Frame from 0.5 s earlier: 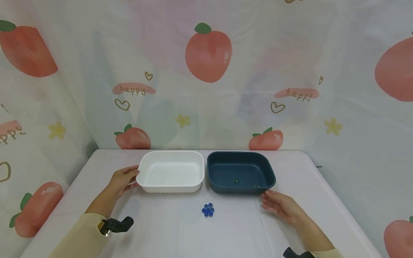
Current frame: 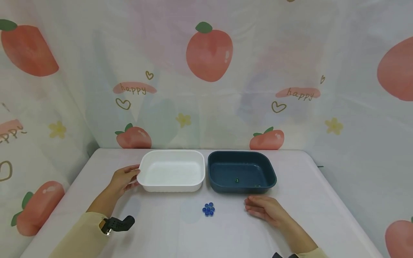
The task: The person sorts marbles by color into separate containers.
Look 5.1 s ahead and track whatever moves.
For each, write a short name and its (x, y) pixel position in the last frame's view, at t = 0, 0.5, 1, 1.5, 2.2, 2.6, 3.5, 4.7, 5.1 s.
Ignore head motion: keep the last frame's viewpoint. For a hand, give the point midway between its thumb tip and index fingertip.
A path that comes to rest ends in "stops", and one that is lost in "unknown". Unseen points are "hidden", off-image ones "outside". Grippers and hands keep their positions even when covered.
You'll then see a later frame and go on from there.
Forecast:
blue glass marble: (213, 209) (213, 209) (213, 209) (213, 209) (212, 209) (212, 209) (214, 209) (199, 186) (194, 177)
right hand: (255, 197) (241, 200) (230, 203) (224, 206) (220, 206) (220, 206) (223, 206) (208, 184) (203, 175)

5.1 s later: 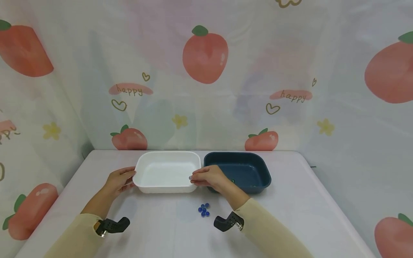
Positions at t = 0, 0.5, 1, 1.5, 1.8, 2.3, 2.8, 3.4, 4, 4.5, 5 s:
blue glass marble: (190, 178) (187, 176) (181, 184) (181, 184) (181, 184) (181, 184) (181, 184) (181, 184) hidden hidden hidden
right hand: (199, 175) (197, 175) (197, 175) (197, 175) (198, 175) (201, 178) (211, 192) (216, 199) (214, 202) stops

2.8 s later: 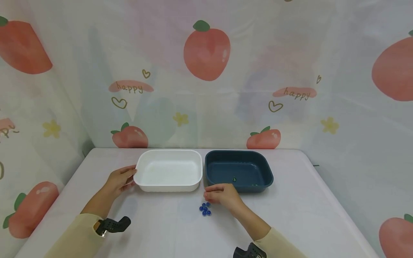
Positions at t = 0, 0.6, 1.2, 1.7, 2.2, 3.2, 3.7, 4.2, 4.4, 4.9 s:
blue glass marble: (208, 204) (208, 204) (208, 204) (208, 204) (208, 203) (212, 202) (213, 201) (211, 198) (208, 196) (203, 185)
right hand: (212, 191) (217, 198) (216, 201) (216, 202) (216, 202) (220, 200) (221, 198) (219, 195) (216, 193) (210, 181)

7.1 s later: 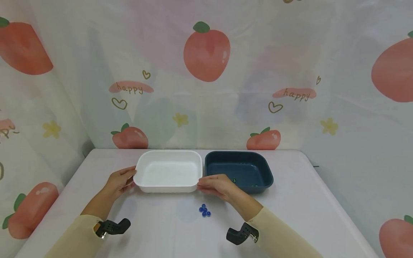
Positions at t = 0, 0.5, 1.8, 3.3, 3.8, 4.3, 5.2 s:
blue glass marble: (208, 214) (208, 214) (209, 213) (209, 212) (209, 212) (206, 206) (192, 182)
right hand: (207, 180) (216, 192) (216, 210) (216, 211) (217, 209) (214, 203) (200, 179)

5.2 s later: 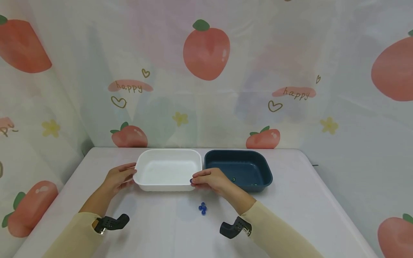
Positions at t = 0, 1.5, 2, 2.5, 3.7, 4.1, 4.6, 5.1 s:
blue glass marble: (192, 181) (167, 178) (167, 178) (167, 178) hidden hidden hidden hidden
right hand: (200, 177) (198, 178) (209, 191) (214, 198) (212, 206) (211, 206) (213, 205) (215, 202)

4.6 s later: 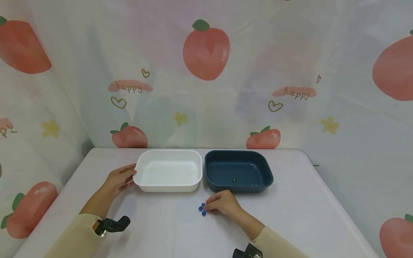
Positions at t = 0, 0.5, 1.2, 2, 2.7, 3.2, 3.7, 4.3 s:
blue glass marble: (205, 208) (207, 206) (203, 199) (197, 182) (194, 177) (193, 177) (193, 178) hidden
right hand: (213, 206) (215, 202) (212, 195) (205, 178) (202, 175) stops

